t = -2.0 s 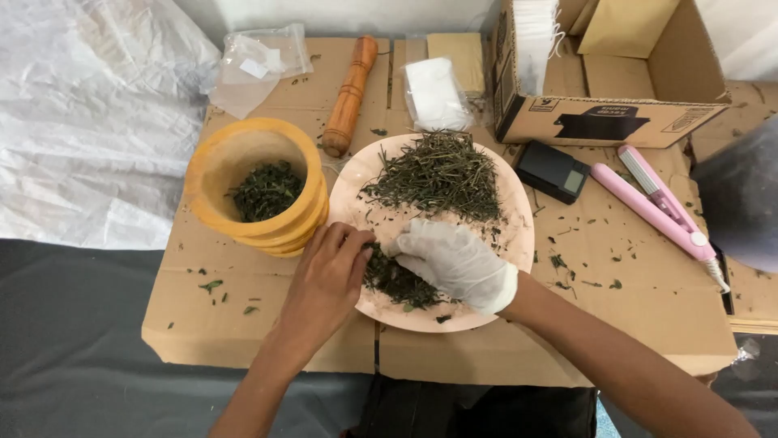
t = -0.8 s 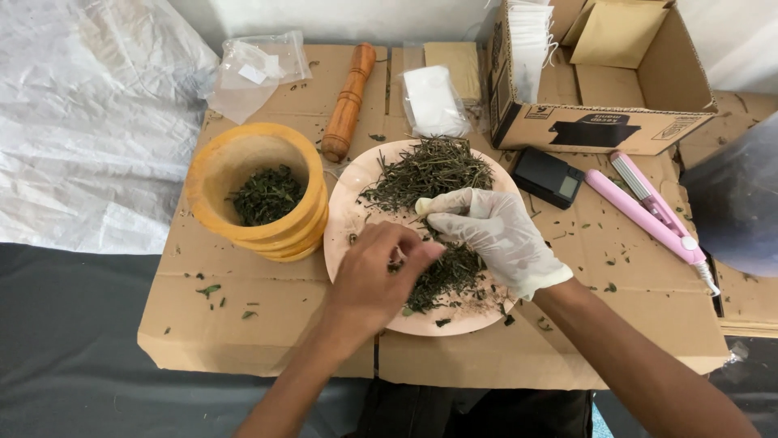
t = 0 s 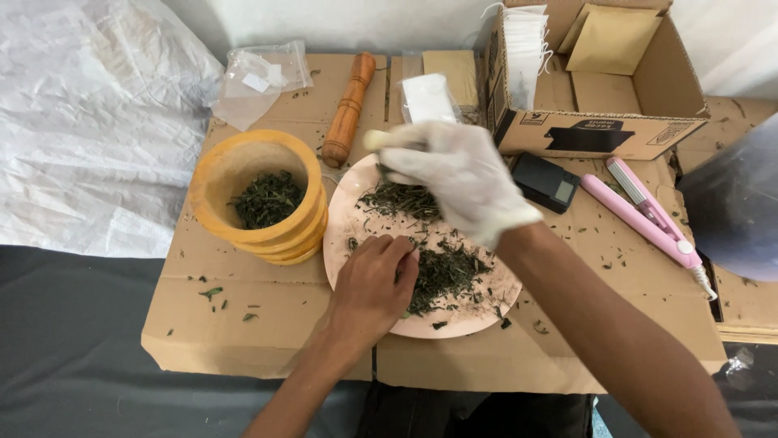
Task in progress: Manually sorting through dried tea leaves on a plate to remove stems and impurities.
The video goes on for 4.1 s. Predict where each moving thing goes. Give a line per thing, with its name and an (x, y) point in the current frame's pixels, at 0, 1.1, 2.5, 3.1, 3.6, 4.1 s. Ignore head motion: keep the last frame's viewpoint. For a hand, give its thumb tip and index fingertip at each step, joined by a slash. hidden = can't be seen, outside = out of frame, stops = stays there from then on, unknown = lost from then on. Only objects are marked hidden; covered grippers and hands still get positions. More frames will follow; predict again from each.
left hand: (408, 256)/(411, 260) (417, 272)/(388, 278) (394, 243)/(391, 245) (391, 227)/(386, 228) (434, 220)/(410, 216) (414, 264)/(411, 265)
right hand: (382, 152)/(372, 141) (259, 160)/(255, 139) (442, 192)/(427, 164) (452, 235)/(437, 215) (427, 236)/(421, 219) (465, 197)/(470, 166)

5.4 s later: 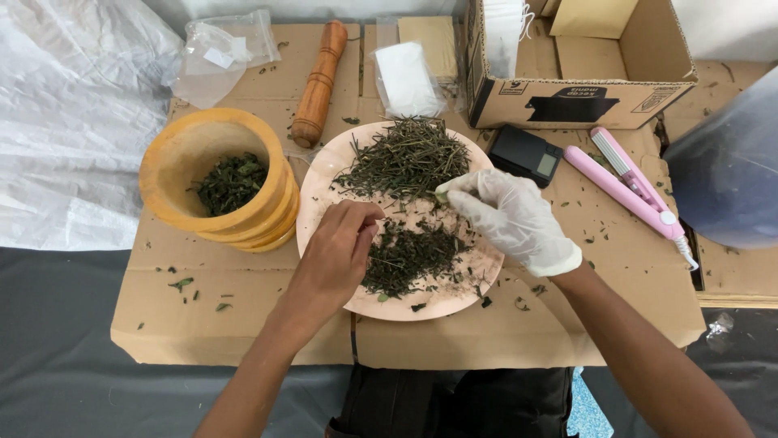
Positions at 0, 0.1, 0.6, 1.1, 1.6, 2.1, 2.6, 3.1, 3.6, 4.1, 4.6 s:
small pile of dark dried tea leaves: (410, 255) (410, 255) (413, 255) (413, 254) (418, 253) (418, 253) (418, 253) (418, 253) (436, 256) (437, 256) (444, 255)
left hand: (373, 227)/(381, 217) (371, 225)/(378, 217) (382, 230)/(392, 227) (382, 255)/(386, 259) (395, 221)/(394, 216) (385, 238)/(375, 246) (417, 220)/(409, 219) (416, 230)/(413, 230) (430, 232)/(424, 236) (428, 235)/(427, 238) (430, 237)/(434, 236)
right hand: (449, 194)/(446, 186) (448, 194)/(446, 187) (447, 188)/(437, 179) (433, 215)/(429, 204) (420, 205)/(410, 193) (448, 173)/(451, 157) (415, 213)/(406, 187) (445, 210)/(433, 194) (442, 242)/(434, 226) (445, 243)/(439, 230) (458, 236)/(447, 223)

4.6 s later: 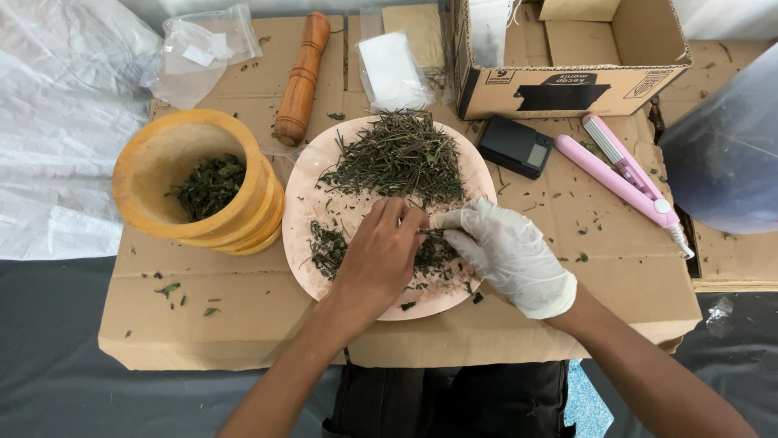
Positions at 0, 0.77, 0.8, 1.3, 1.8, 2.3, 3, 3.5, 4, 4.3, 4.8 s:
small pile of dark dried tea leaves: (430, 255) (427, 252) (425, 252) (399, 260) (399, 260) (399, 260) (441, 262) (435, 257) (439, 257) (439, 256) (432, 256)
left hand: (419, 236)/(423, 234) (412, 225)/(414, 230) (410, 222)/(413, 229) (392, 185)/(379, 183) (382, 220)/(383, 198) (408, 228)/(406, 231) (431, 250)/(416, 248) (414, 245)/(412, 246) (419, 252)/(414, 246) (418, 245)/(413, 245) (426, 235)/(418, 244)
right hand: (448, 234)/(437, 221) (447, 234)/(440, 222) (449, 235)/(441, 223) (451, 202)/(442, 191) (194, 169)/(185, 134) (428, 230)/(409, 218) (436, 235)/(436, 232) (442, 233)/(441, 232) (439, 235)/(443, 231) (441, 242)/(447, 229) (433, 226)/(430, 211)

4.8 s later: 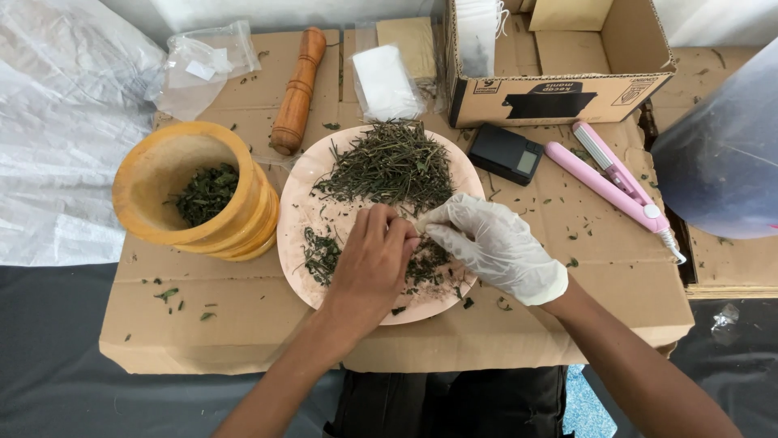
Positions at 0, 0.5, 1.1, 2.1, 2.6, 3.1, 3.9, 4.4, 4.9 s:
small pile of dark dried tea leaves: (424, 262) (424, 262) (404, 263) (394, 267) (390, 271) (390, 271) (414, 266) stops
left hand: (415, 240)/(408, 249) (389, 235)/(385, 237) (391, 239)/(391, 239) (380, 239)/(384, 242) (378, 227)/(383, 227) (401, 225)/(402, 222) (413, 249)/(408, 251) (402, 241)/(408, 242) (417, 228)/(408, 234)
right hand: (421, 231)/(419, 217) (444, 182)/(434, 169) (431, 235)/(416, 228) (421, 245)/(418, 241) (418, 244)/(411, 238) (390, 258)/(388, 239) (428, 248)/(418, 234) (426, 245)/(419, 233) (422, 238)/(414, 223)

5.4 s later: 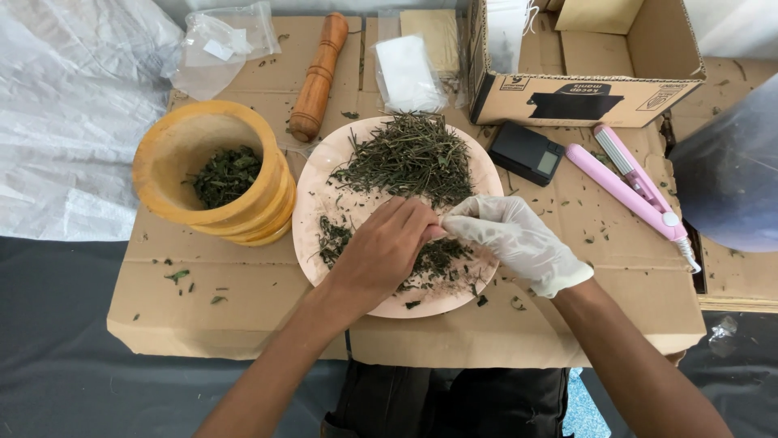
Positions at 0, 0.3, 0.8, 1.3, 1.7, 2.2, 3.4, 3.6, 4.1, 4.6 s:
small pile of dark dried tea leaves: (435, 258) (435, 258) (435, 258) (402, 259) (392, 262) (422, 261) (383, 257) (383, 257) (398, 262) (403, 260)
left hand: (441, 233)/(431, 233) (430, 233)/(425, 234) (416, 231)/(412, 230) (390, 233)/(396, 235) (386, 238)/(391, 238) (422, 241)/(426, 224) (376, 224)/(373, 222) (339, 245)/(349, 233) (392, 251)/(389, 252) (381, 237)/(386, 240)
right hand: (445, 234)/(443, 234) (438, 234)/(438, 227) (454, 155)/(447, 143) (415, 269)/(406, 220) (419, 262)/(406, 241) (435, 246)/(431, 228) (202, 156)/(197, 135) (229, 148)/(215, 138) (418, 247)/(416, 238) (427, 239)/(431, 231)

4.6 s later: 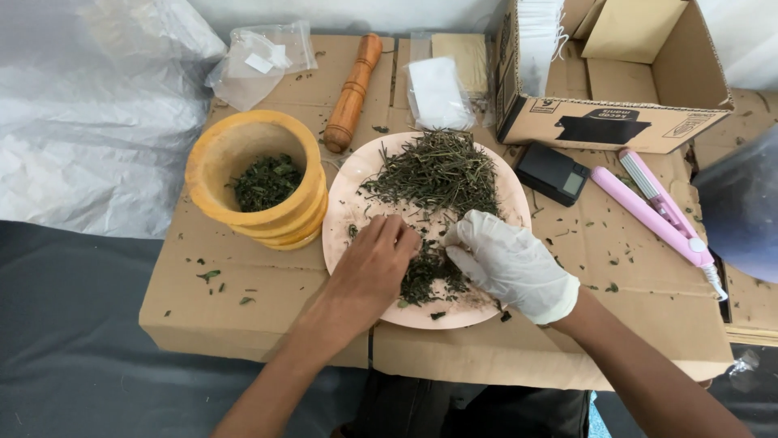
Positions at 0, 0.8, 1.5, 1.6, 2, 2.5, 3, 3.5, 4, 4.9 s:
small pile of dark dried tea leaves: (428, 273) (417, 272) (431, 271) (431, 271) (431, 271) (412, 273) (413, 275) (410, 277) (414, 275) (415, 272)
left hand: (407, 249)/(410, 252) (421, 212)/(423, 218) (431, 223)/(429, 226) (430, 224)/(429, 226) (432, 223)/(432, 225) (404, 235)/(405, 234) (405, 254)/(409, 258) (398, 264)/(403, 267) (392, 281)/(399, 280) (385, 252)/(385, 261)
right hand: (451, 253)/(455, 246) (435, 253)/(439, 245) (468, 206)/(467, 202) (480, 175)/(478, 166) (457, 234)/(449, 223) (446, 275)/(431, 249) (441, 281)/(422, 266) (436, 290)/(421, 275) (441, 286)/(430, 273) (258, 142)/(259, 112)

